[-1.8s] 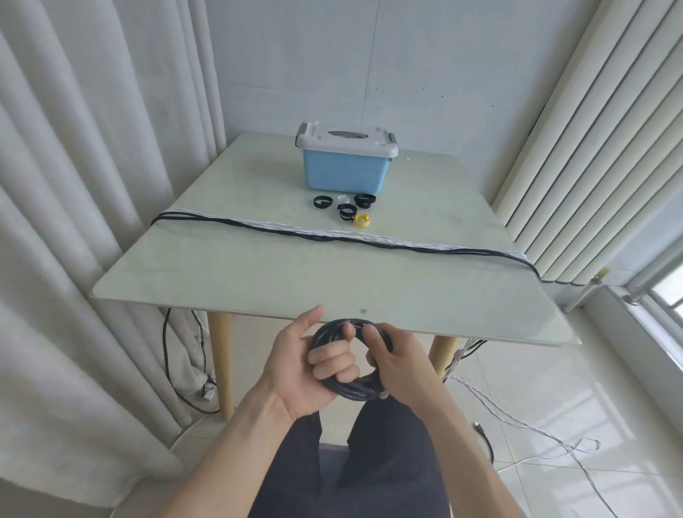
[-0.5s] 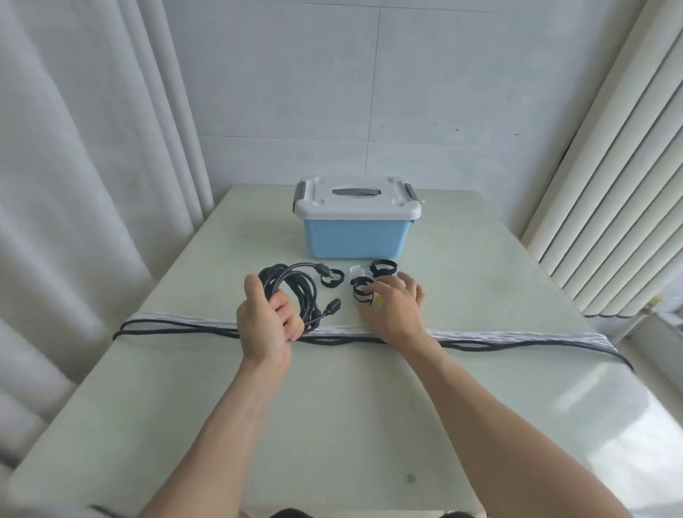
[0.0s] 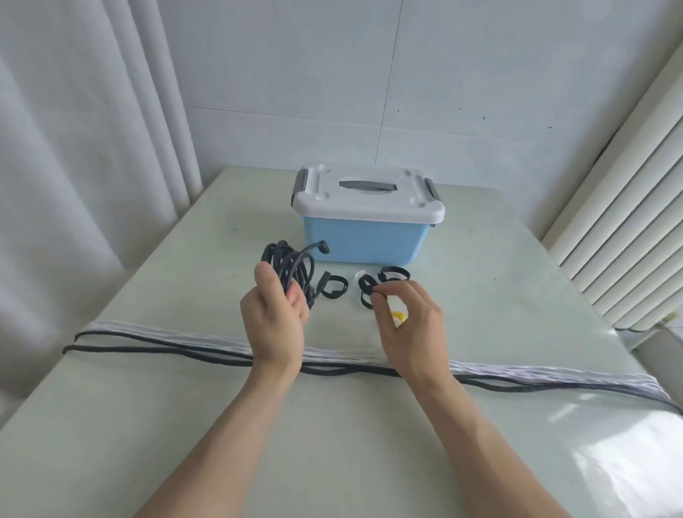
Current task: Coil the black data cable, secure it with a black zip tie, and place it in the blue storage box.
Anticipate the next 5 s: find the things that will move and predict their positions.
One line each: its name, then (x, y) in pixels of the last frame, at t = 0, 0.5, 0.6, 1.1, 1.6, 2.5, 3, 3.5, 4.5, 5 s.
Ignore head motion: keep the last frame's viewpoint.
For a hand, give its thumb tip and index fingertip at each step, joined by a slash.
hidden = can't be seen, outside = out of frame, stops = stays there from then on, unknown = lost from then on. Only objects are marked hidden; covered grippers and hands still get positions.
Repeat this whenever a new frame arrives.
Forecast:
black USB data cable: (288, 273) (306, 281) (308, 283) (340, 306) (324, 295) (336, 310) (343, 305) (358, 304) (352, 280) (349, 287)
black zip tie strap: (368, 285) (346, 301) (346, 304) (360, 318) (343, 328) (364, 330) hidden hidden (369, 304) (369, 315)
left hand: (267, 260)/(279, 304) (339, 300)/(319, 310) (331, 307)/(316, 311) (359, 327)/(345, 333) (343, 307)/(327, 317) (362, 313)/(374, 304) (372, 336)/(367, 335) (366, 332)/(366, 321) (364, 301)/(376, 285) (359, 303)/(357, 280)
right hand: (379, 297)/(375, 296) (356, 322)/(356, 315) (356, 322)/(359, 320) (366, 304)/(371, 316) (335, 338)/(343, 339) (361, 323)/(360, 340) (345, 321)/(348, 338) (358, 322)/(352, 327) (369, 304)/(363, 317) (376, 317)/(378, 342)

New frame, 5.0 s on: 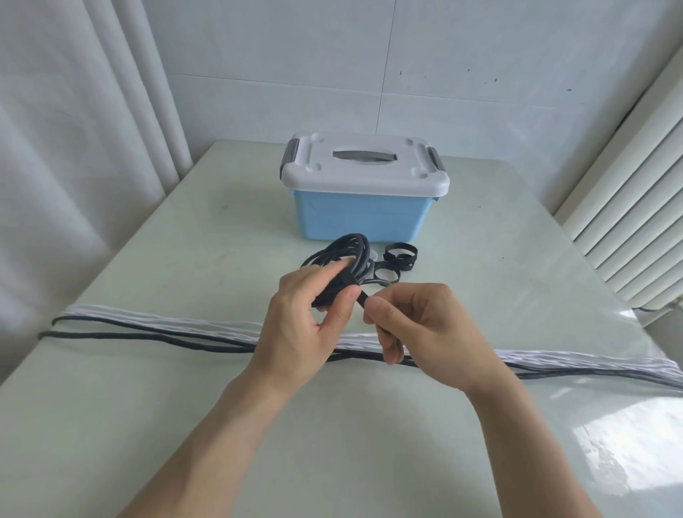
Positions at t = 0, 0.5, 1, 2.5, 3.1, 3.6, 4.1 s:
black USB data cable: (339, 267) (353, 267) (352, 273) (384, 274) (372, 288) (372, 288) (380, 278)
black zip tie strap: (362, 298) (368, 293) (372, 302) (339, 275) (332, 275) (333, 273) (343, 296)
left hand: (351, 285)/(349, 260) (352, 290)/(359, 249) (370, 301)/(376, 264) (339, 278)/(341, 275) (332, 270)/(336, 266) (334, 273)/(339, 272) (338, 280)/(336, 293)
right hand: (369, 300)/(371, 328) (375, 293)/(369, 318) (377, 289)/(376, 321) (369, 279)/(367, 284) (362, 281)/(366, 287) (367, 284)/(366, 282) (352, 293)/(365, 292)

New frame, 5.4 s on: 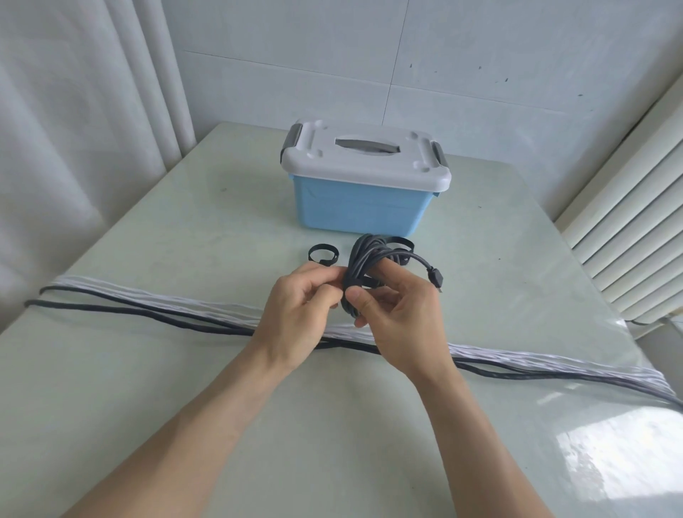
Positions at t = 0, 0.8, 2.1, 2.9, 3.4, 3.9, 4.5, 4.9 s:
black USB data cable: (371, 269) (369, 279) (367, 265) (327, 252) (254, 190) (260, 200) (252, 176) (250, 198)
black zip tie strap: (346, 282) (360, 284) (362, 281) (340, 267) hidden hidden hidden hidden
left hand: (338, 288)/(367, 291) (355, 279)/(366, 283) (362, 284)/(370, 270) (349, 268)/(362, 263) (284, 219)/(282, 234) (276, 138)/(272, 155) (291, 134)/(285, 164) (290, 130)/(271, 164)
right hand: (354, 292)/(348, 275) (373, 284)/(375, 271) (362, 273)/(370, 283) (358, 271)/(332, 289) (448, 238)/(435, 236) (437, 160)/(453, 150) (446, 164)/(437, 178) (412, 149)/(417, 162)

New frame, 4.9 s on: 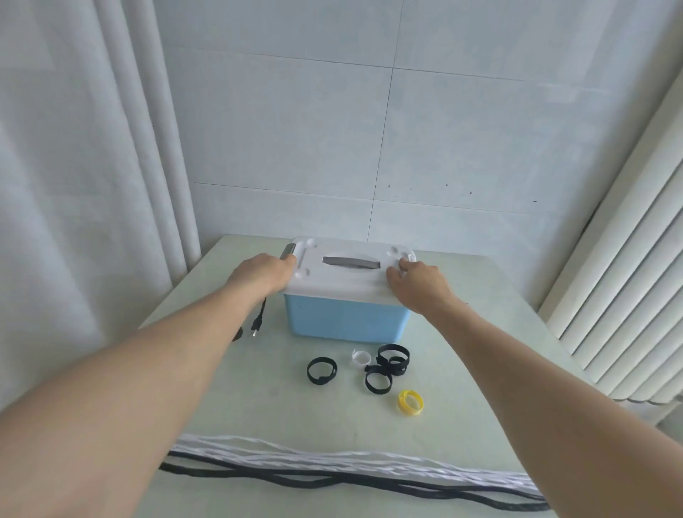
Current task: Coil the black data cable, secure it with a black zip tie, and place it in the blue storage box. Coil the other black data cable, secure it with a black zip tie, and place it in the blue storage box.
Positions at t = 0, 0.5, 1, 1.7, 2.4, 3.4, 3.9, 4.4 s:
black USB data cable: (251, 316) (253, 310) (227, 323) (258, 208) (346, 289) hidden hidden hidden
white box lid with gray handle: (350, 268) (351, 267) (343, 269) (420, 197) (504, 336) (496, 346) stops
black HDMI data cable: (341, 481) (341, 481) (341, 481) (341, 481) (341, 481) (341, 481) (343, 499) outside
left hand: (288, 254)/(271, 283) (274, 275)/(272, 287) (233, 275)/(241, 290) (272, 229)/(304, 211) (318, 278)/(345, 287) (317, 466)/(315, 454) outside/(262, 517) outside
right hand: (397, 265)/(402, 272) (398, 267)/(401, 270) (353, 307)/(354, 279) (434, 237)/(446, 219) (477, 365)/(486, 347) (390, 493)/(394, 464) (413, 507)/(417, 500) outside

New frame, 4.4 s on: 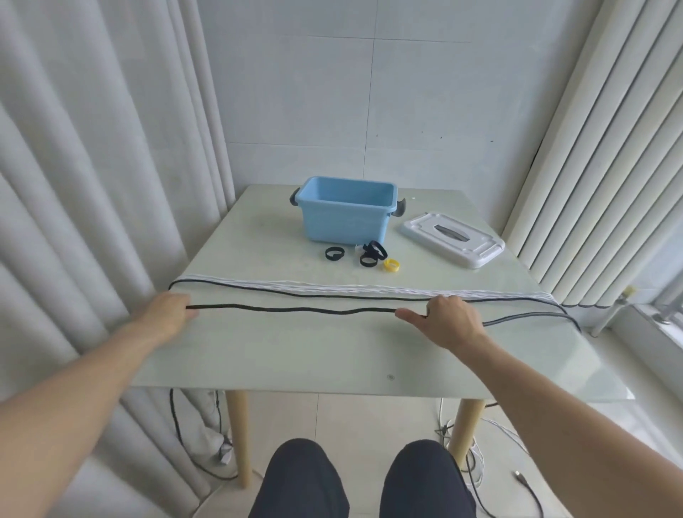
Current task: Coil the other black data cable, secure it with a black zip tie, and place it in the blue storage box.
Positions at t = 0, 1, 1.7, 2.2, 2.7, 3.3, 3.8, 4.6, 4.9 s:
black HDMI data cable: (320, 311) (399, 332) (427, 405) (444, 383) (411, 452) (442, 390) (394, 426) (410, 389) (350, 404)
left hand: (193, 313)/(179, 319) (317, 336)/(297, 353) (427, 408)/(430, 426) (345, 440)/(318, 466) (351, 438)/(354, 460) (327, 445)/(303, 479) (375, 441)/(387, 475) (347, 417)/(320, 453) (245, 363)/(257, 360)
right hand: (398, 309)/(441, 330) (529, 339)/(575, 379) (440, 419)/(429, 416) (585, 364)/(586, 375) (460, 431)/(464, 414) (589, 395)/(581, 398) (402, 451)/(401, 438) (467, 409)/(483, 416) outside/(415, 501)

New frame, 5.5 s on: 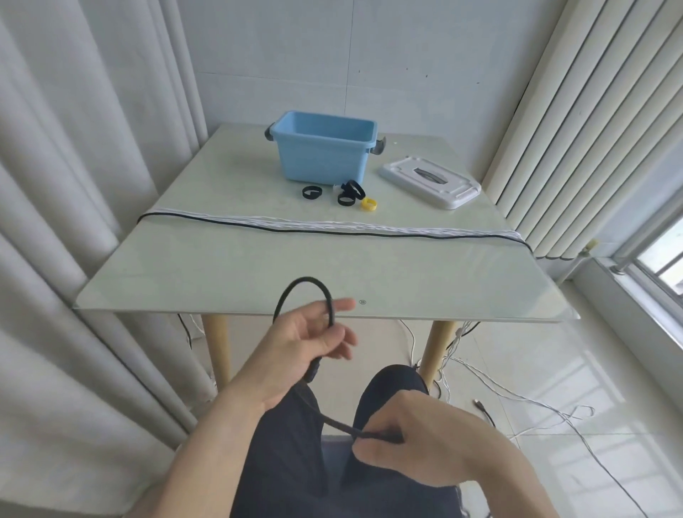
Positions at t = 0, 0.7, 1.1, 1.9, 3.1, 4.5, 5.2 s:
black HDMI data cable: (318, 368) (363, 376) (372, 363) (364, 343) (352, 328) (302, 289) (340, 316)
left hand: (344, 332)/(354, 307) (354, 351)/(361, 381) (353, 337)/(359, 355) (331, 330)/(347, 328) (316, 309)/(330, 316) (234, 272)/(235, 293) (364, 308)/(363, 317)
right hand: (358, 439)/(403, 440) (379, 346)/(377, 379) (411, 316)/(383, 328) (395, 318)/(362, 325) (390, 314)/(363, 320) (384, 352)/(386, 376) (364, 396)/(383, 424)

